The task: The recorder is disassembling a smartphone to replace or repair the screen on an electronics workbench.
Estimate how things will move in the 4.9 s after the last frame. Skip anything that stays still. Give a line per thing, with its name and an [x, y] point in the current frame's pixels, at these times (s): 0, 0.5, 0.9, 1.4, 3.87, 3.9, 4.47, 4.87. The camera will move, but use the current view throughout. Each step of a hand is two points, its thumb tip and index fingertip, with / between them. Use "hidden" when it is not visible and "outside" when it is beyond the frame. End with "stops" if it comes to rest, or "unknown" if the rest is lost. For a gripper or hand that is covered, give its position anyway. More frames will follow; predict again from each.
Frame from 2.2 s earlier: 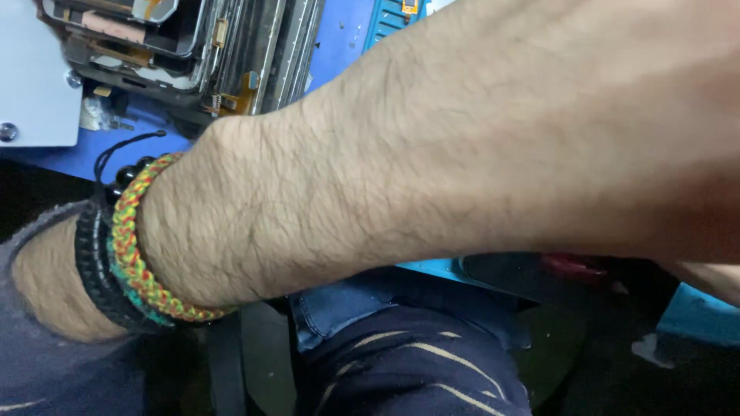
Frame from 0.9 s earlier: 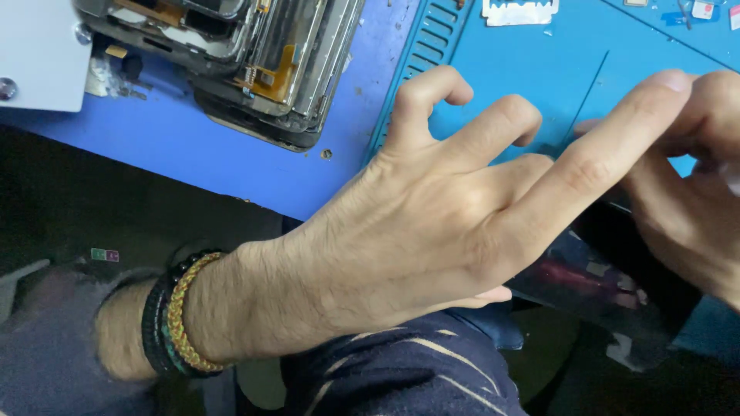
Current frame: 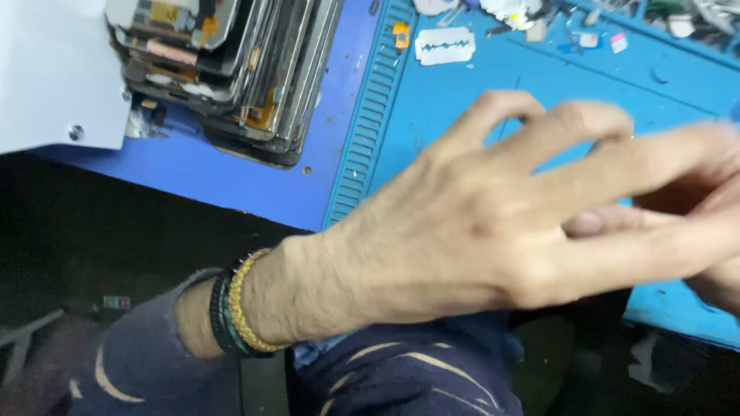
left hand: [563, 260]/[669, 216] [698, 360]/outside outside outside unknown
right hand: [598, 221]/[605, 220] [653, 327]/[638, 323] outside/[727, 289] [650, 337]/[626, 316] outside outside [726, 383]/[713, 371] outside

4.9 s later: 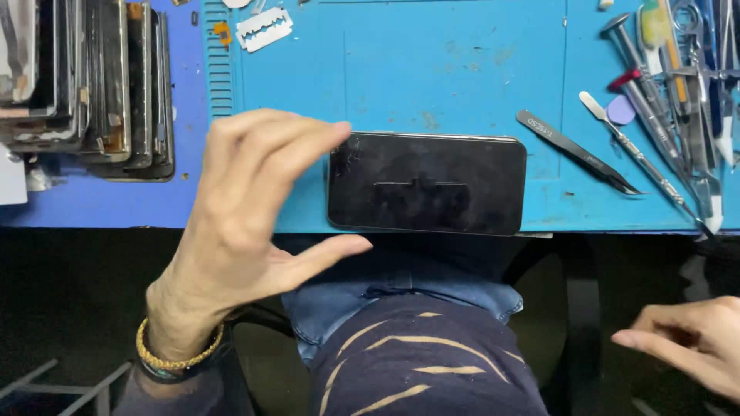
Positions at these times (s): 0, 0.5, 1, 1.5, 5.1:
black smartphone: [427, 184] [397, 192] [412, 192] [423, 186] [420, 197]
smartphone screen panel: [427, 184] [396, 192] [409, 190] [421, 181] [383, 96]
left hand: [356, 238]/[332, 132] [352, 253]/[322, 88] [359, 247]/[308, 86] [365, 236]/[321, 85] [331, 115]/[331, 97]
right hand: [645, 335]/[648, 327] [470, 243]/[450, 147] [482, 246]/[471, 139] [500, 240]/[486, 133] unknown

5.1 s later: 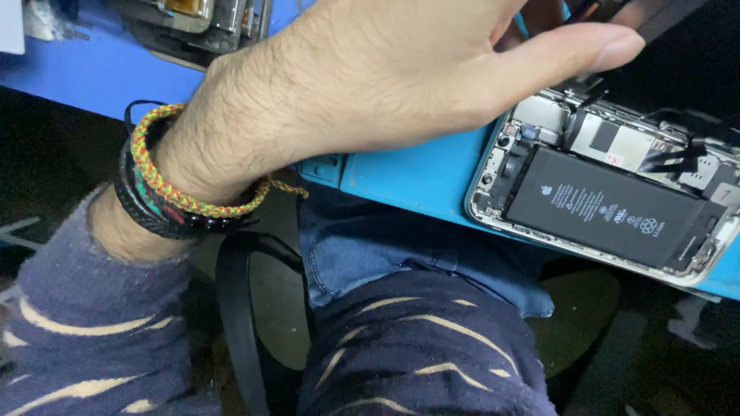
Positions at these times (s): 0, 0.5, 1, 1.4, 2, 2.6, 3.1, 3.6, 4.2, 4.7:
smartphone screen panel: [682, 58] [682, 62] [696, 54] [656, 57] [637, 60] [621, 67] [628, 65] [643, 63] [650, 64] [647, 70]
curved black tweezers: hidden hidden [710, 205] [642, 166] [623, 157] [611, 151] [615, 147] [622, 142] [628, 149] [625, 147]
left hand: [567, 60]/[552, 35] [557, 54]/[560, 28] [566, 46]/[555, 55] [556, 47]/outside [561, 55]/outside [554, 56]/outside [563, 53]/outside [568, 52]/outside [553, 54]/outside [535, 60]/outside

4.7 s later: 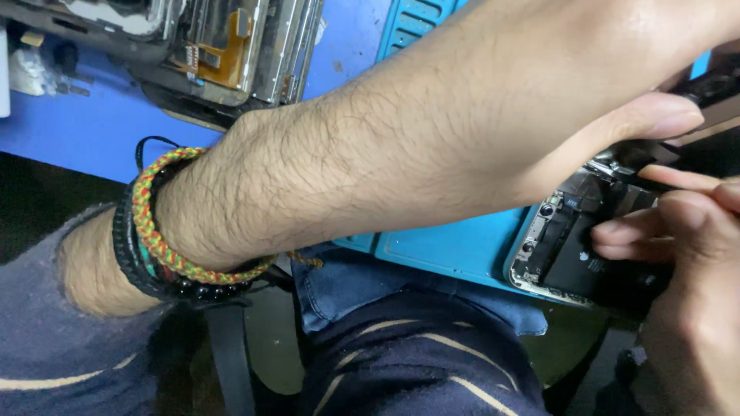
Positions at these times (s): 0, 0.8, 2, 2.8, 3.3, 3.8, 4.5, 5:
smartphone screen panel: [715, 133] [708, 135] [698, 139] [707, 128] [707, 119] [715, 116] [703, 117] [694, 153]
curved black tweezers: [650, 186] [646, 184] [646, 180] [640, 174] [638, 173] [638, 171] [652, 189] [659, 198]
left hand: [586, 108]/[657, 46] [637, 115]/[689, 55] [654, 113]/[660, 72] [621, 102]/[675, 51] [588, 101]/[692, 22] [610, 95]/[698, 22] [614, 104]/[649, 60] [606, 109]/[637, 110]
right hand: [707, 197]/[668, 183] [706, 195]/[670, 185] [700, 192]/[652, 184] [697, 190]/[668, 177] [694, 181]/[681, 176] [694, 178]/[687, 166] [673, 277]/[683, 244] [665, 224]/[676, 199]

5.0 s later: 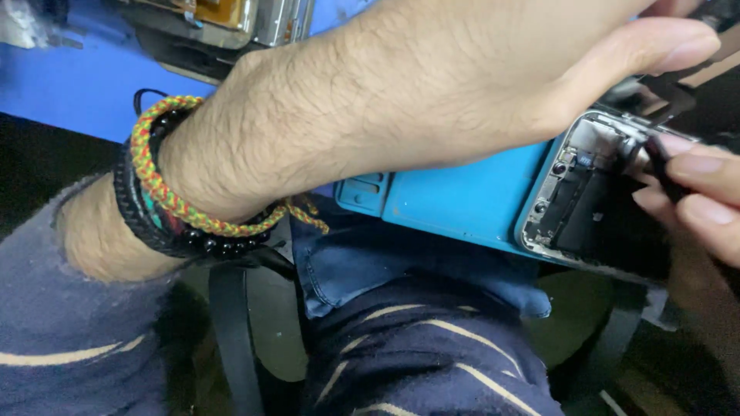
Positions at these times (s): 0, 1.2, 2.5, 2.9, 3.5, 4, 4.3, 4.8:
smartphone screen panel: [711, 92] [688, 102] [694, 106] [689, 107] [698, 104] outside outside outside
curved black tweezers: [667, 173] [655, 157] [667, 166] [661, 167] [653, 168] [715, 195] outside [737, 175]
left hand: [618, 51]/[649, 56] [624, 67]/[666, 62] [648, 72]/[651, 60] [640, 72]/[636, 57] [644, 66]/[657, 49] [644, 53]/outside [629, 46]/outside [641, 42]/outside
right hand: [673, 200]/[685, 174] [688, 209]/[677, 152] [691, 204]/[678, 157] unknown

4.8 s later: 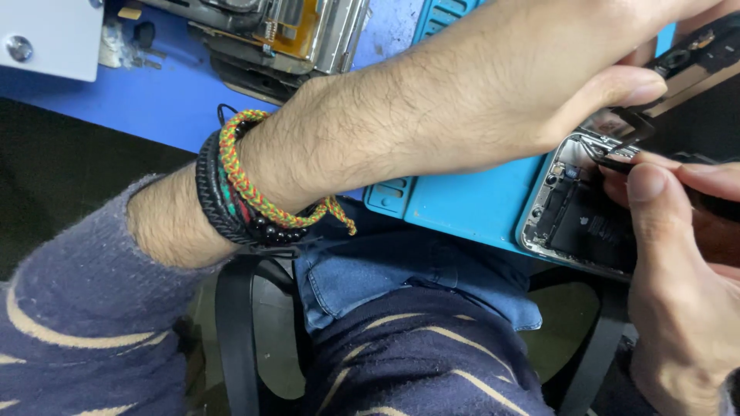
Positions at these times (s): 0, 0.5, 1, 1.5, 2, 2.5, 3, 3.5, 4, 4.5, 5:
smartphone screen panel: [700, 98] [690, 101] [688, 100] [688, 97] [688, 99] [695, 98] [697, 95] [725, 100] [725, 104] [730, 104] [739, 106]
curved black tweezers: [700, 199] [679, 205] [611, 163] [680, 208] [677, 210] [613, 161] [679, 215] [711, 220] [709, 203] [686, 212] [700, 218]
left hand: [621, 88]/[704, 7] [612, 88]/[696, 5] [618, 89]/[702, 0] [612, 88]/outside [618, 90]/[696, 12] [623, 88]/[705, 9] [625, 92]/[717, 5] [635, 95]/[698, 25] [628, 97]/[678, 36] [631, 100]/[688, 34] [635, 102]/[691, 40]
right hand: [646, 173]/[667, 166] [629, 207]/[651, 198] [637, 181]/[655, 182] [636, 199]/[657, 193] [630, 204]/[647, 197] [642, 178]/[657, 178] [636, 192]/[654, 201] [663, 205]/[689, 202] [694, 204]/[682, 207] [618, 195]/[668, 195] [637, 196]/[667, 207]

